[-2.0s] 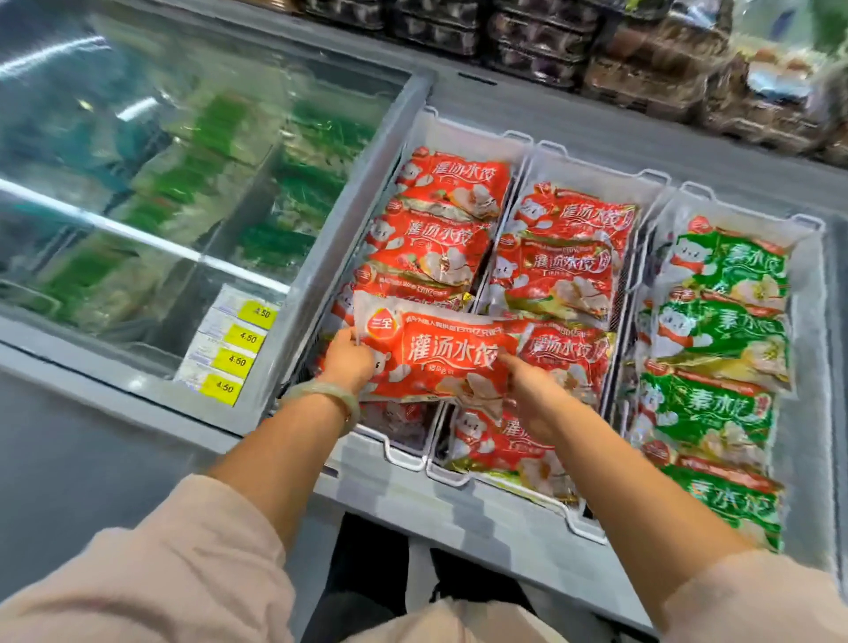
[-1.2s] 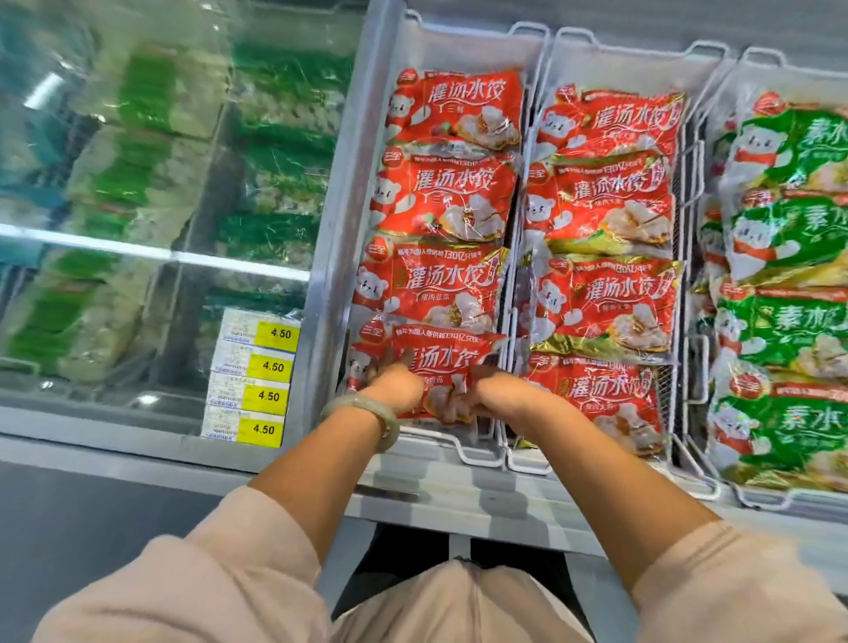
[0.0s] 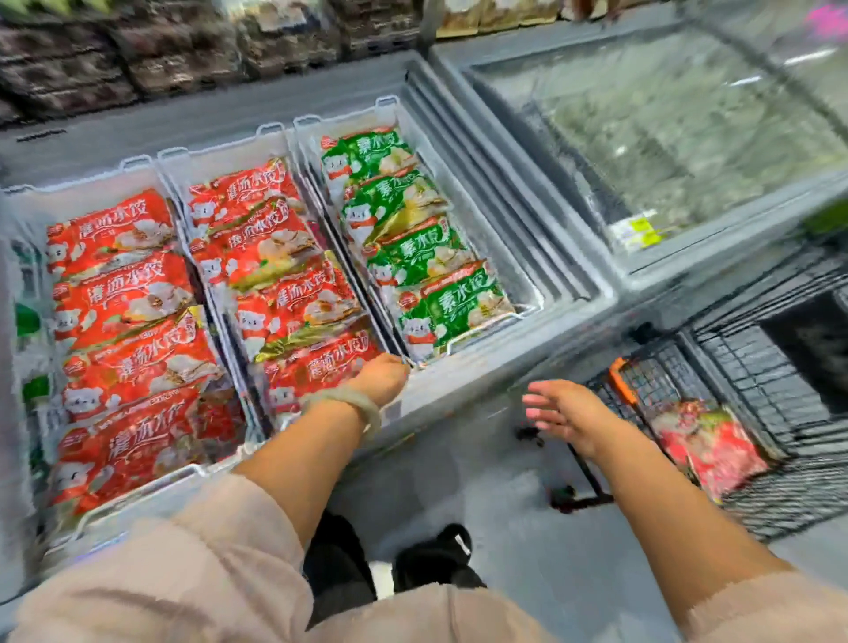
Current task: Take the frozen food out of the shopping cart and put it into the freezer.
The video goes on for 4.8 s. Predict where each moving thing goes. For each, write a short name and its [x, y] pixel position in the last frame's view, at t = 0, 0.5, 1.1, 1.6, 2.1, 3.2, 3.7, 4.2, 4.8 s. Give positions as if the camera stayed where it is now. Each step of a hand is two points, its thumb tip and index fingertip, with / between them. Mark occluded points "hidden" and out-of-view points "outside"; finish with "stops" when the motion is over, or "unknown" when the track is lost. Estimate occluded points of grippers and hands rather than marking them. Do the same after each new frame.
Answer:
red and gold dumpling bag: [722, 451] [722, 451] [722, 451] [722, 451] [725, 450] [765, 418] [787, 348] [619, 325] [417, 317]
left hand: [403, 373]/[412, 383] [581, 383]/[597, 391] [711, 369]/[722, 375] [711, 396]/[700, 402] [696, 427]/[681, 425] [801, 389]/[803, 394] [725, 292]/[720, 313] [587, 273]/[587, 303] [421, 311]/[416, 298]
right hand: [536, 387]/[528, 386] [705, 451]/[694, 452] [798, 457]/[779, 459] [768, 456]/[757, 455] [714, 453]/[714, 451] [796, 412]/[782, 404] outside/[833, 342] [735, 332]/[680, 321] [478, 301]/[475, 318]

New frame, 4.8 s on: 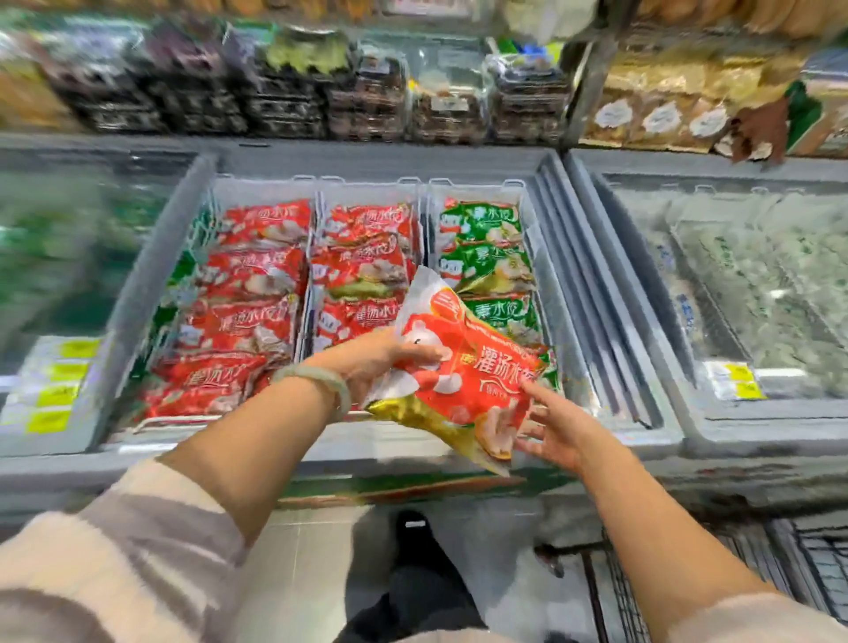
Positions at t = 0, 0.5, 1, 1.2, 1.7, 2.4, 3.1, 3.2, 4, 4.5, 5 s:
red and gold dumpling bag: [457, 371] [413, 341] [372, 356] [368, 372] [373, 390] stops
left hand: [452, 362]/[456, 351] [365, 307]/[382, 323] [321, 331]/[332, 347] [325, 357]/[333, 359] [313, 344]/[314, 357] [482, 328]/[483, 334] [743, 508]/[762, 522] [766, 527]/[786, 541] [818, 595]/[801, 601] [727, 608]/[696, 589] [740, 626]/[729, 625]
right hand: [518, 379]/[509, 394] [477, 315]/[467, 312] [431, 340]/[427, 334] [417, 359]/[414, 355] [431, 360]/[429, 359] [592, 448]/[589, 446] outside outside outside outside outside

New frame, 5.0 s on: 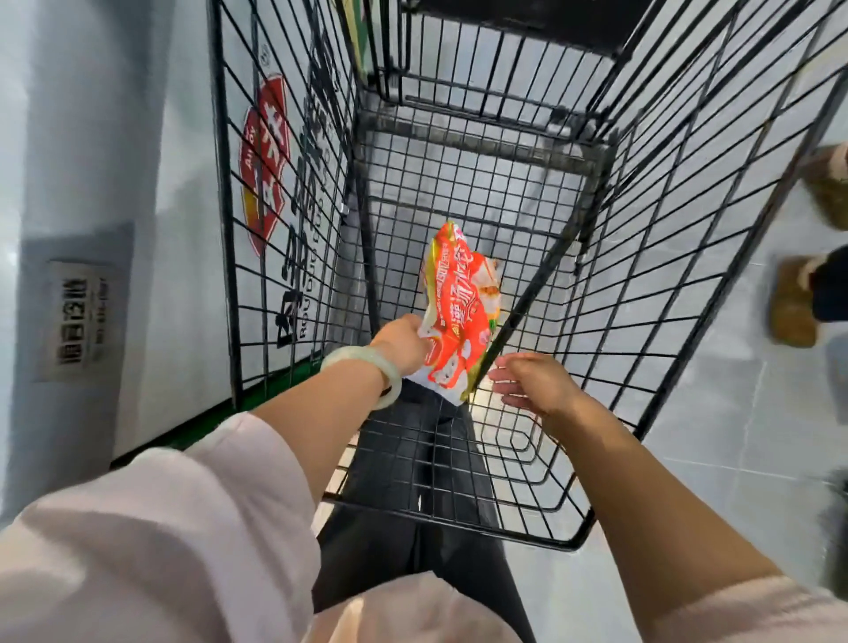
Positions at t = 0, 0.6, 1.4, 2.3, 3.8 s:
red and gold dumpling bag: [457, 313] [415, 327] outside outside outside
left hand: [427, 342]/[429, 338] [396, 325]/[416, 306] unknown
right hand: [507, 361]/[496, 362] [534, 344]/[521, 342] outside/[151, 562] outside outside

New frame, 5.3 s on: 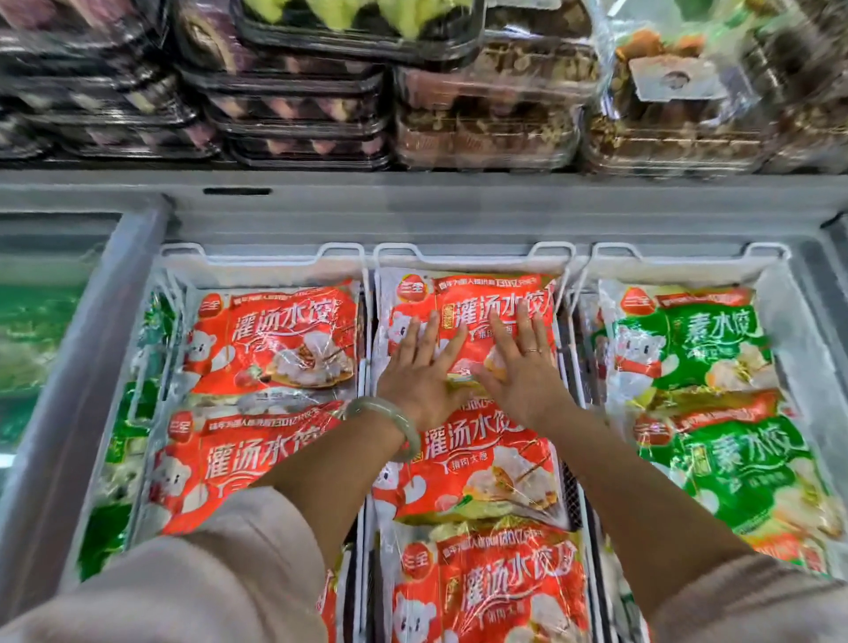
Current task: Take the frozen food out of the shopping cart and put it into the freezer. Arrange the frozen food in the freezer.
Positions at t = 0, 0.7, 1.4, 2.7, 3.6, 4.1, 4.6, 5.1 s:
left hand: [478, 386]/[463, 321] [454, 420]/[436, 363] [456, 477]/[433, 423] [428, 547]/[422, 483] outside/[429, 560] outside outside outside
right hand: [474, 365]/[496, 308] [539, 382]/[550, 360] [550, 446]/[552, 446] [535, 530]/[544, 480] outside/[491, 587] outside outside outside

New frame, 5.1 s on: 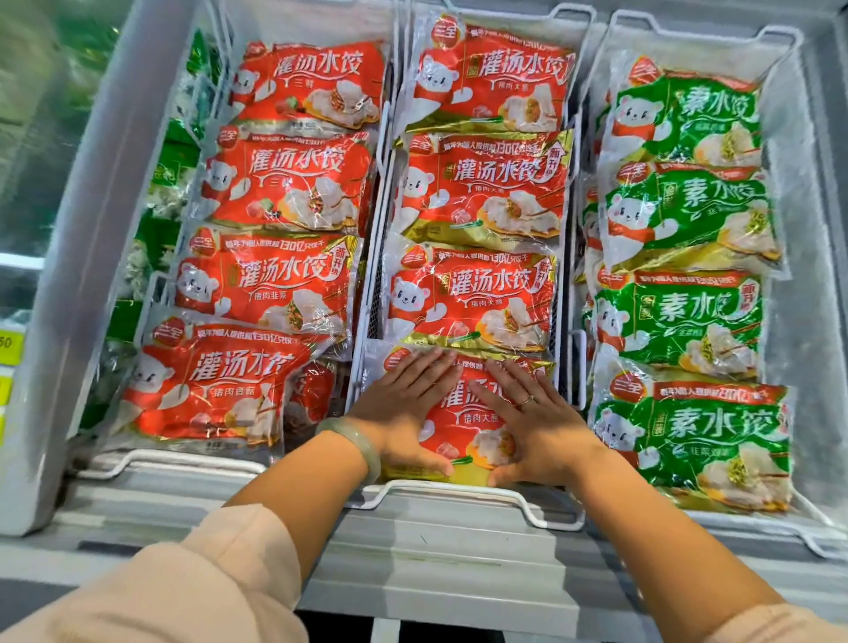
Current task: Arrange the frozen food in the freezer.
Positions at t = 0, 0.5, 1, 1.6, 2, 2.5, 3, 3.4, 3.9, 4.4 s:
red dumpling bag: [212, 384] [247, 376] [263, 380] [259, 386] [255, 384] stops
red dumpling bag with gold trim: [265, 281] [265, 281] [265, 281] [265, 281] [265, 281] [260, 272] [266, 251] stops
red dumpling bag: [285, 179] [285, 179] [285, 179] [285, 179] [285, 179] [285, 179] [285, 179] [285, 179] [287, 146] [296, 154]
left hand: [456, 469]/[456, 367] [240, 343]/[198, 305] [251, 363]/[188, 331] [270, 412]/[216, 324] [269, 413]/[222, 320] [256, 286]/[232, 243] [261, 275]/[232, 233] [263, 245]/[230, 218] [263, 147]/[235, 114] [285, 151]/[254, 119]
right hand: [483, 477]/[472, 379] [322, 374]/[335, 388] [304, 394]/[305, 406] [264, 437]/[262, 347] [288, 439]/[272, 341] [282, 313]/[265, 264] [264, 298]/[284, 226] [282, 247]/[289, 209] [282, 166]/[295, 115] [287, 173]/[308, 124]

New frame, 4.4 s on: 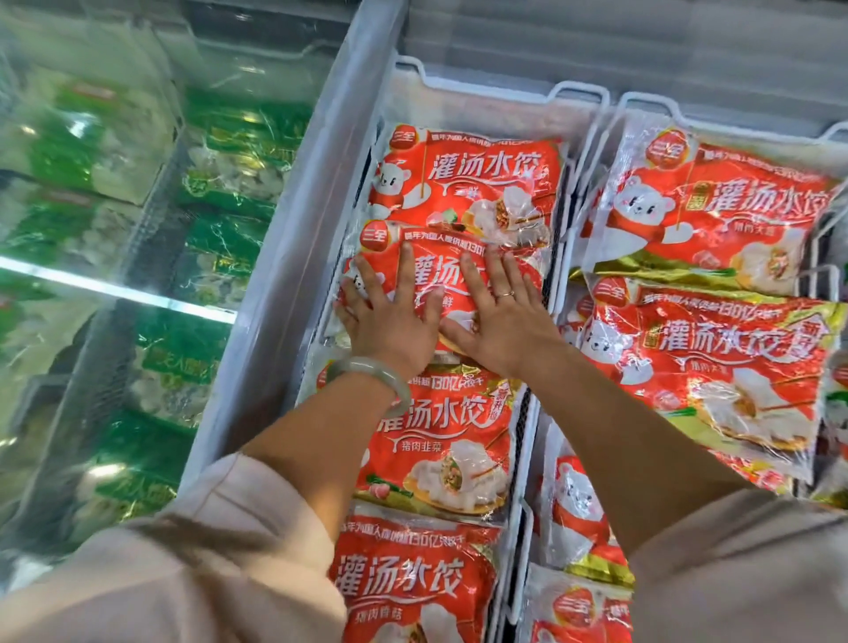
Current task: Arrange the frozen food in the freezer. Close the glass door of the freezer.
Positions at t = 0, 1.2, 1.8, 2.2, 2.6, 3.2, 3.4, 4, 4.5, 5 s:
sliding glass freezer door: [119, 292] [1, 293] outside outside [154, 413] [532, 506] [721, 553] outside outside outside
red dumpling bag: [444, 281] [449, 298] stops
left hand: [438, 286]/[404, 242] [203, 494]/[191, 413] [120, 629]/outside outside outside outside outside outside outside outside
right hand: [439, 317]/[468, 251] [325, 505]/[337, 405] [147, 547]/[184, 483] [299, 580]/[317, 523] outside/[627, 583] outside outside outside outside outside

